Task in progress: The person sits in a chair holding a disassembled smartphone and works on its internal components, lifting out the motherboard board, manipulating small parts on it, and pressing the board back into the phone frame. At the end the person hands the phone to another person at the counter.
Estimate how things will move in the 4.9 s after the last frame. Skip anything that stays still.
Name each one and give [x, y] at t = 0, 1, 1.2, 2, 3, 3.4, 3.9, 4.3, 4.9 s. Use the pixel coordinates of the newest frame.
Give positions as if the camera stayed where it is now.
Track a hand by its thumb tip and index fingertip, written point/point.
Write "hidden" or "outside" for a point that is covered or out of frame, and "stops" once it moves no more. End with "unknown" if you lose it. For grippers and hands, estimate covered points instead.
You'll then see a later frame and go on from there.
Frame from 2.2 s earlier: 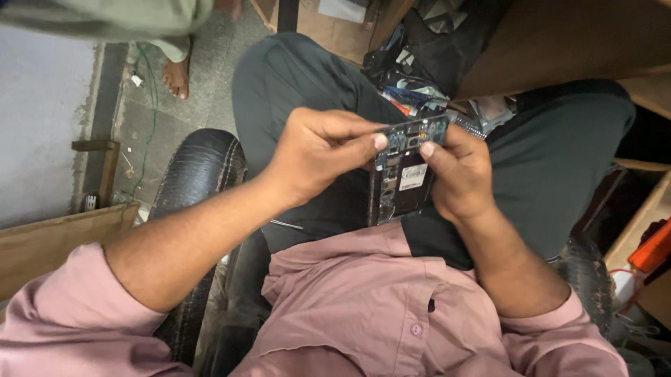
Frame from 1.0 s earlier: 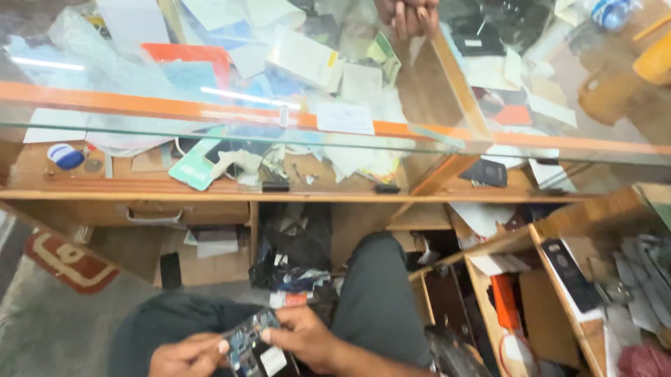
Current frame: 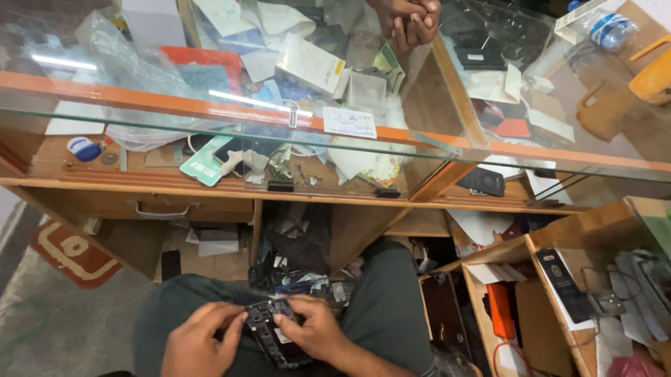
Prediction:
disassembled smartphone with exposed motherboard: [277, 334] [341, 328] [342, 329] [295, 327] [279, 346] [282, 339] stops
left hand: [242, 315]/[238, 306] [322, 298]/[323, 293] [324, 298]/[324, 292] [287, 316]/[285, 293] [278, 351]/[276, 327] [280, 346]/[279, 326] [283, 357]/[285, 337] [282, 356]/[285, 341] [279, 348]/[280, 336]
right hand: [277, 318]/[282, 318] [345, 308]/[335, 305] [347, 308]/[337, 304] [315, 310]/[321, 273] [295, 331]/[275, 300] [297, 326]/[278, 292] [301, 334]/[278, 307] [300, 348]/[275, 314] [294, 332]/[280, 300]

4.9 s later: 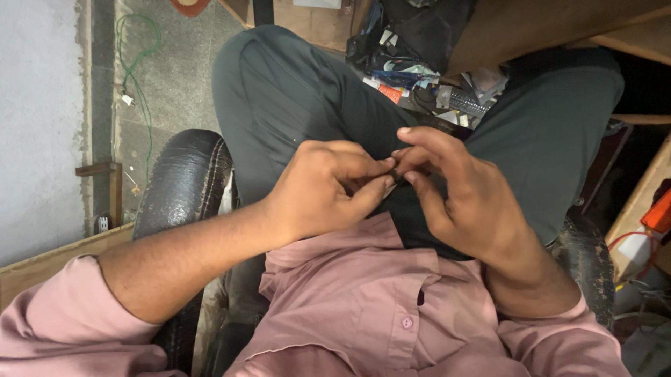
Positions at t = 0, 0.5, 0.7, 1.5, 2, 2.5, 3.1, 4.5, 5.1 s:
disassembled smartphone with exposed motherboard: [396, 178] [388, 179] [385, 179] [374, 181] [372, 185] [381, 158] [411, 137] stops
left hand: [386, 185]/[390, 169] [386, 188]/[388, 181] [382, 193]/[393, 179] [359, 144]/[362, 141] [363, 148]/[361, 138] [368, 144]/[372, 126] [384, 169]/[395, 155] [380, 182]/[392, 142] [374, 174]/[387, 144]
right hand: [411, 172]/[407, 129] [410, 184]/[394, 153] [410, 185]/[393, 152] [388, 162]/[384, 115] [379, 163]/[373, 131] [396, 141]/[389, 118] [438, 109]/[426, 94] [428, 137]/[424, 119] [424, 144]/[419, 125]

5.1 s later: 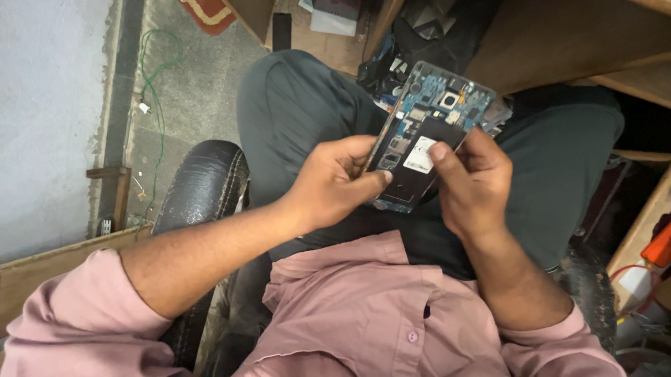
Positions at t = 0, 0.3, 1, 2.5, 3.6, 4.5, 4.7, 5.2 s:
left hand: [387, 178]/[400, 149] [388, 195]/[407, 148] [396, 200]/[409, 145] [379, 208]/[407, 146] [386, 207]/[406, 149] [392, 186]/[408, 151] stops
right hand: [440, 148]/[435, 129] [449, 145]/[441, 126] [456, 146]/[448, 132] [454, 150]/[448, 135] [451, 149]/[444, 133] [449, 147]/[442, 130] [447, 148]/[441, 134] [449, 151]/[444, 136]

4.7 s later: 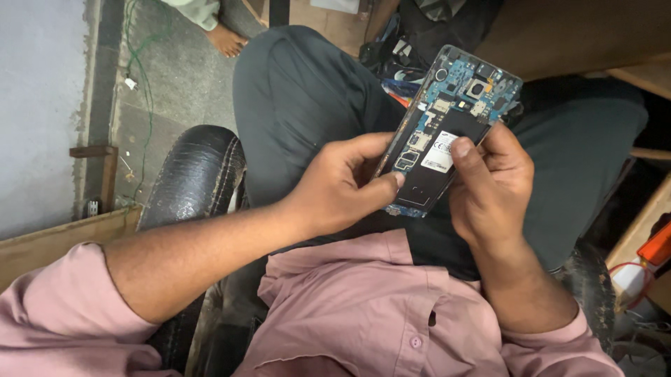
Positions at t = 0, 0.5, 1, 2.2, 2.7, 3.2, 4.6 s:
disassembled smartphone with exposed motherboard: [443, 133] [449, 135] [454, 137] [433, 147] [431, 133] [426, 131] [416, 96]
left hand: [400, 181]/[418, 143] [399, 184]/[418, 143] [398, 197]/[418, 145] [390, 176]/[406, 157] [391, 170]/[409, 144] [387, 163]/[400, 143] [395, 149]/[405, 127]
right hand: [461, 141]/[455, 126] [464, 146]/[458, 129] [470, 151]/[466, 134] [439, 155]/[441, 147] [446, 141]/[454, 110] [439, 136]/[436, 119] [420, 148]/[426, 108]

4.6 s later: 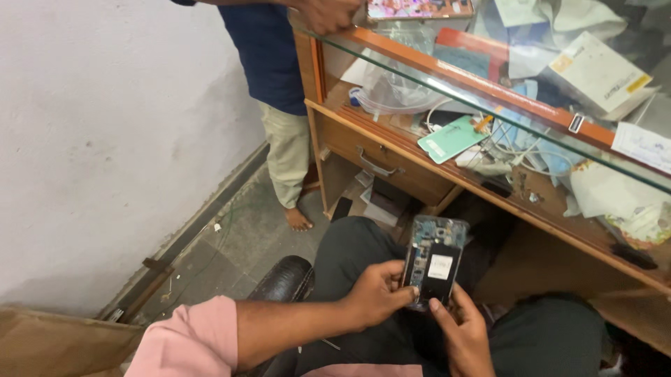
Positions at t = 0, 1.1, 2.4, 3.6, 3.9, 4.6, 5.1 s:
disassembled smartphone with exposed motherboard: [433, 264] [445, 271] [449, 272] [420, 276] [418, 271] [419, 299] [404, 311]
left hand: [417, 292]/[425, 279] [409, 300]/[415, 279] [408, 296]/[419, 260] [399, 295]/[402, 293] [402, 294]/[404, 291] [391, 321]/[391, 317] [397, 283]/[396, 280]
right hand: [435, 303]/[440, 278] [422, 308]/[427, 286] [426, 312]/[437, 289] [403, 306]/[415, 287] [402, 303]/[413, 284] [446, 282]/[448, 265] [426, 299]/[433, 275]

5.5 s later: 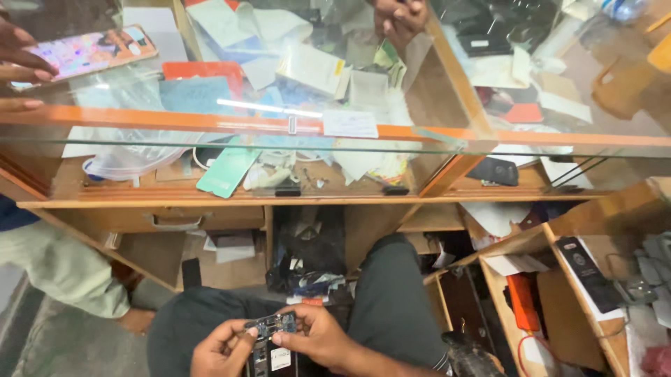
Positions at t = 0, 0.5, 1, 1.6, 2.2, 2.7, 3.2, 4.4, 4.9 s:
disassembled smartphone with exposed motherboard: [274, 349] [280, 353] [286, 341] [267, 306] [251, 303] [254, 300] [270, 302] [285, 321] [285, 319]
left hand: [257, 328]/[259, 321] [260, 334]/[264, 326] [273, 333]/[254, 351] [241, 313]/[250, 307] [237, 313]/[244, 307] [250, 322]/[242, 306] [274, 342]/[260, 304] [288, 360]/[284, 322] [287, 359]/[283, 320]
right hand: [275, 339]/[271, 322] [279, 333]/[279, 330] [289, 321]/[285, 316] [293, 324]/[287, 319] [295, 341]/[281, 307] [297, 338]/[284, 305] [294, 330]/[284, 305] [294, 346]/[277, 320] [293, 349]/[279, 317]

